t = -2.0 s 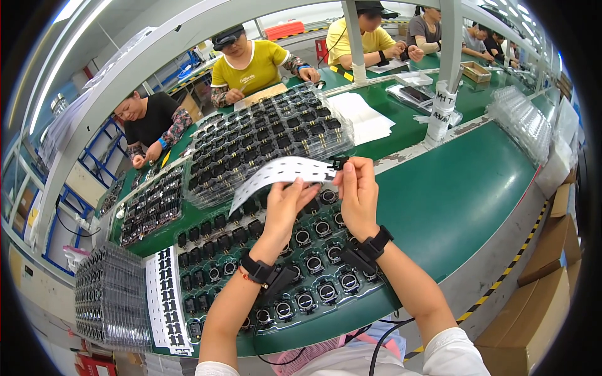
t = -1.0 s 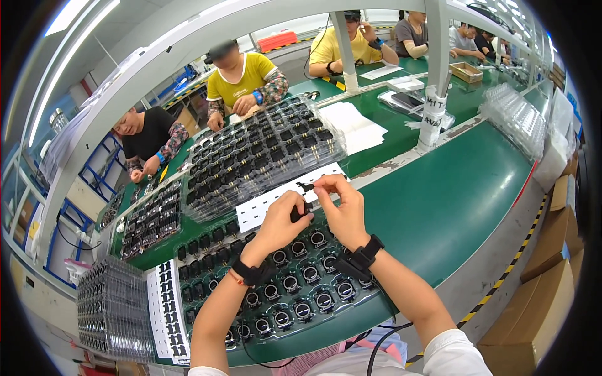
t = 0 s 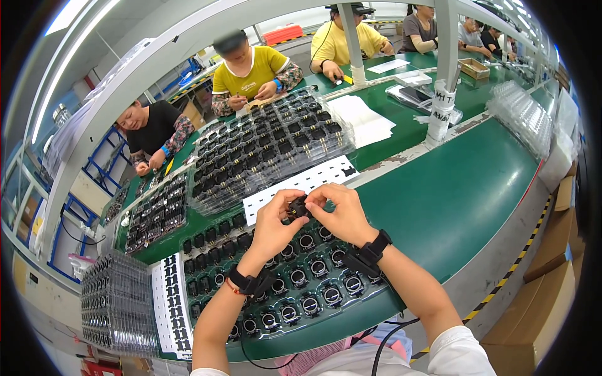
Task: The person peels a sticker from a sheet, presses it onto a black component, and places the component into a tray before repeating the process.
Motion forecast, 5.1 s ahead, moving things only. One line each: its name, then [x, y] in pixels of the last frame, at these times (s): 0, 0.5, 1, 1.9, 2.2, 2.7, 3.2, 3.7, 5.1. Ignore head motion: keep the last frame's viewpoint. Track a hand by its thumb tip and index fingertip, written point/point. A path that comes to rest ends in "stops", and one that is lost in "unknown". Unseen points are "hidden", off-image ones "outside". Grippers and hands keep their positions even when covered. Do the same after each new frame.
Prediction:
nearly empty white sticker sheet: [299, 185] [299, 185] [299, 185] [301, 166] [287, 167] [317, 166] [354, 166] [349, 170] [280, 183]
black plastic component: [297, 208] [303, 206] [334, 193] hidden hidden hidden hidden hidden hidden
black die-cut sticker: [299, 205] [303, 205] [334, 191] hidden hidden hidden hidden hidden hidden
black die-cut sticker: [349, 172] [349, 172] [349, 172] [339, 140] [309, 178] [332, 180] [354, 184] [352, 182] [322, 188]
left hand: [308, 222]/[302, 195] [302, 211]/[300, 195] [333, 188]/[331, 183] [332, 195]/[328, 179] [303, 181]/[306, 174] [320, 189]/[323, 184] [339, 190]/[337, 186] [336, 188]/[331, 186] [308, 202]/[305, 193]
right hand: [310, 206]/[312, 201] [321, 195]/[331, 194] [366, 168]/[364, 173] [353, 161]/[343, 147] [315, 192]/[316, 181] [332, 193]/[337, 182] [358, 193]/[363, 189] [357, 191]/[360, 188] [330, 190]/[333, 190]

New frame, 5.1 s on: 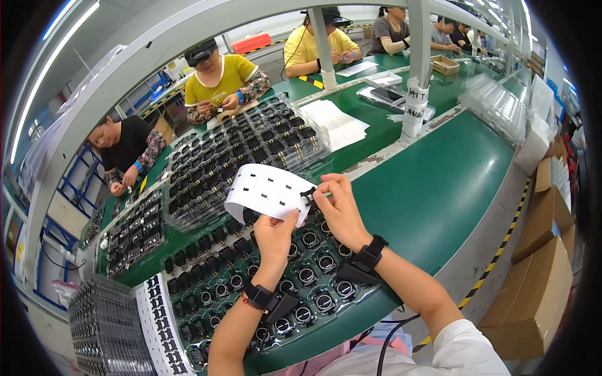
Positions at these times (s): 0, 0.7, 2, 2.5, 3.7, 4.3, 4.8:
nearly empty white sticker sheet: [266, 191] [268, 192] [262, 195] [260, 195] [258, 200] [251, 203] [115, 321]
black die-cut sticker: [309, 194] [300, 205] [295, 208] [294, 207] [292, 210] [305, 192] [296, 214]
left hand: [293, 210]/[289, 201] [300, 212]/[301, 205] [297, 216]/[297, 209] [295, 215]/[295, 211] [295, 218]/[294, 212] [268, 231]/[240, 203] [119, 343]/[114, 325]
right hand: [316, 195]/[319, 195] [307, 209]/[311, 203] [304, 210]/[301, 212] [304, 207]/[298, 215] [301, 208]/[299, 216] [311, 196]/[305, 194] [305, 224]/[297, 204]

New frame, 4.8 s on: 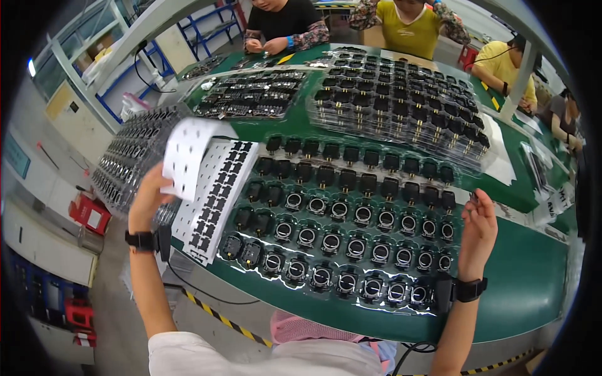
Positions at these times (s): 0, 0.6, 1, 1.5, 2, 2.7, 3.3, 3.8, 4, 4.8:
nearly empty white sticker sheet: [186, 155] [200, 190] stops
black plastic component: hidden hidden hidden hidden [461, 199] [464, 202] [470, 205] [467, 218] hidden hidden
black die-cut sticker: [473, 196] [481, 198] [490, 193] [506, 190] [483, 197] [468, 202] [470, 204] [468, 217] hidden hidden
left hand: [170, 181]/[179, 159] [185, 216]/[168, 206] [444, 300]/[460, 280] [477, 232]/[484, 227] [458, 213]/[459, 197] [459, 217]/[472, 194] [471, 208]/[472, 194] [469, 218]/[469, 208] [466, 224]/[466, 210] [367, 366]/[403, 334]
right hand: [475, 211]/[477, 189] [487, 201]/[484, 190] [498, 194]/[499, 188] [509, 198]/[507, 196] [490, 199]/[489, 197] [472, 209]/[473, 206] [499, 198]/[498, 202] [508, 194]/[504, 196] [496, 196]/[495, 193] [467, 317]/[389, 352]

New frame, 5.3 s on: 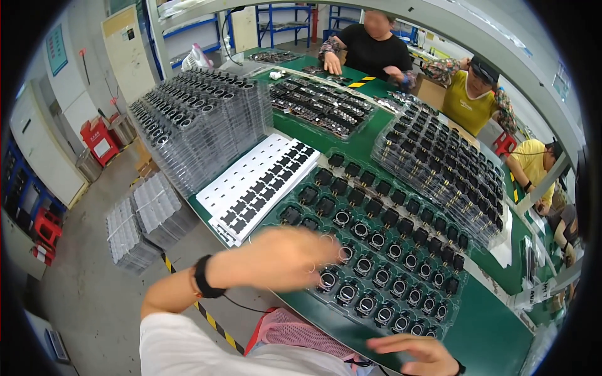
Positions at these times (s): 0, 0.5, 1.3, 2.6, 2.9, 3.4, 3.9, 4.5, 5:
white sheet full of black stickers: [267, 188] [271, 186] [408, 318] [450, 312] [438, 284] [448, 284] [445, 284] [434, 287] [438, 291]
black die-cut sticker: hidden hidden hidden hidden [434, 260] [452, 257] [449, 254] [456, 247] [455, 255]
left hand: [313, 281]/[341, 251] [252, 216]/[239, 196] [362, 300]/[361, 292] [290, 200]/[285, 176] [415, 265]/[414, 237] [441, 268]/[441, 263] [434, 270]/[439, 260] [430, 265]/[435, 245] [381, 218]/[374, 209]
right hand: [412, 368]/[387, 351] [481, 346]/[472, 335] [415, 333]/[410, 315] [483, 319]/[481, 296] [481, 298]/[483, 276] [453, 284]/[463, 265] [448, 267]/[454, 262] [457, 252]/[459, 247] [461, 258]/[466, 247]

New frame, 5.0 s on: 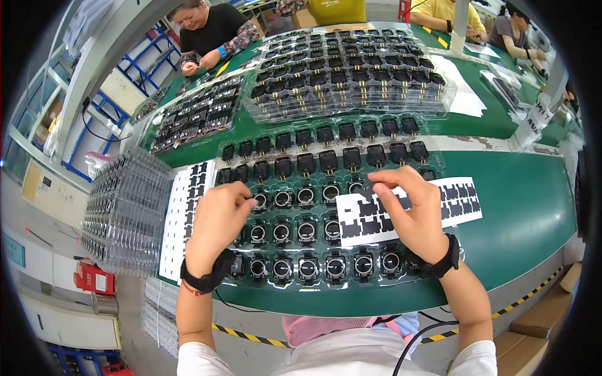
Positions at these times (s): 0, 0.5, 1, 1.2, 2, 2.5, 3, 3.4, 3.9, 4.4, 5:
black plastic component: [259, 201] [258, 188] [347, 189] [348, 189] [350, 192] [355, 199] [258, 190] [258, 197] hidden hidden hidden
black die-cut sticker: [368, 190] [384, 172] [374, 179] [375, 178] [383, 181] [382, 191] [269, 187] [265, 195] hidden hidden hidden
black die-cut sticker: [368, 208] [368, 208] [368, 208] [368, 208] [368, 208] [368, 208] [368, 208] [368, 208] [368, 208] [359, 194] [365, 199]
left hand: [256, 204]/[246, 200] [269, 191]/[257, 177] [365, 201]/[357, 168] [367, 200]/[356, 169] [377, 206]/[367, 174] [376, 208]/[376, 184] [270, 190]/[271, 172] [262, 195]/[262, 182] [329, 211]/[323, 171] [372, 213]/[367, 175] [376, 227]/[380, 185]
right hand: [382, 186]/[378, 170] [390, 178]/[393, 170] [387, 187]/[390, 181] [386, 185]/[387, 180] [395, 187]/[395, 183] [391, 195]/[408, 184] [386, 219]/[393, 196] [402, 200]/[393, 194] [406, 192]/[401, 183] [393, 208]/[397, 196] [392, 209]/[395, 203]

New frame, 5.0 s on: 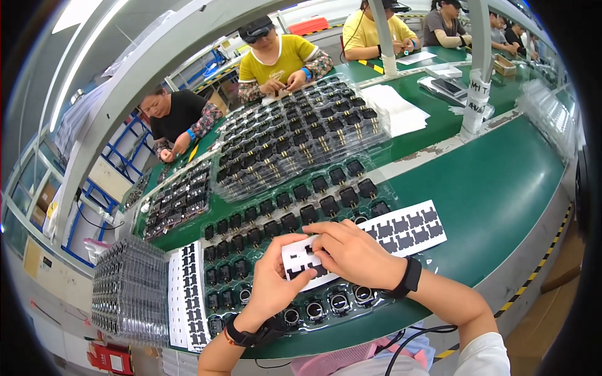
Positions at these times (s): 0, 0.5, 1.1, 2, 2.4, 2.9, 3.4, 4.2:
white sheet full of black stickers: [369, 241] [358, 234] [376, 237] stops
black plastic component: hidden hidden hidden [297, 235] [303, 237] [307, 240] [298, 250] [242, 250]
black die-cut sticker: [311, 248] [326, 220] [314, 229] [307, 230] [307, 235] [309, 238] [298, 248] [241, 248]
left hand: [314, 271]/[306, 238] [303, 254]/[283, 218] [281, 253]/[278, 236] [298, 252]/[292, 222] [309, 251]/[297, 226] [317, 254]/[307, 230] [300, 252]/[297, 234] [244, 253]/[240, 241]
right hand: [321, 254]/[320, 250] [332, 225]/[327, 213] [326, 229]/[320, 224] [324, 230]/[325, 225] [320, 238]/[321, 234] [319, 240]/[322, 234] [324, 246]/[332, 233] [338, 234]/[327, 226]

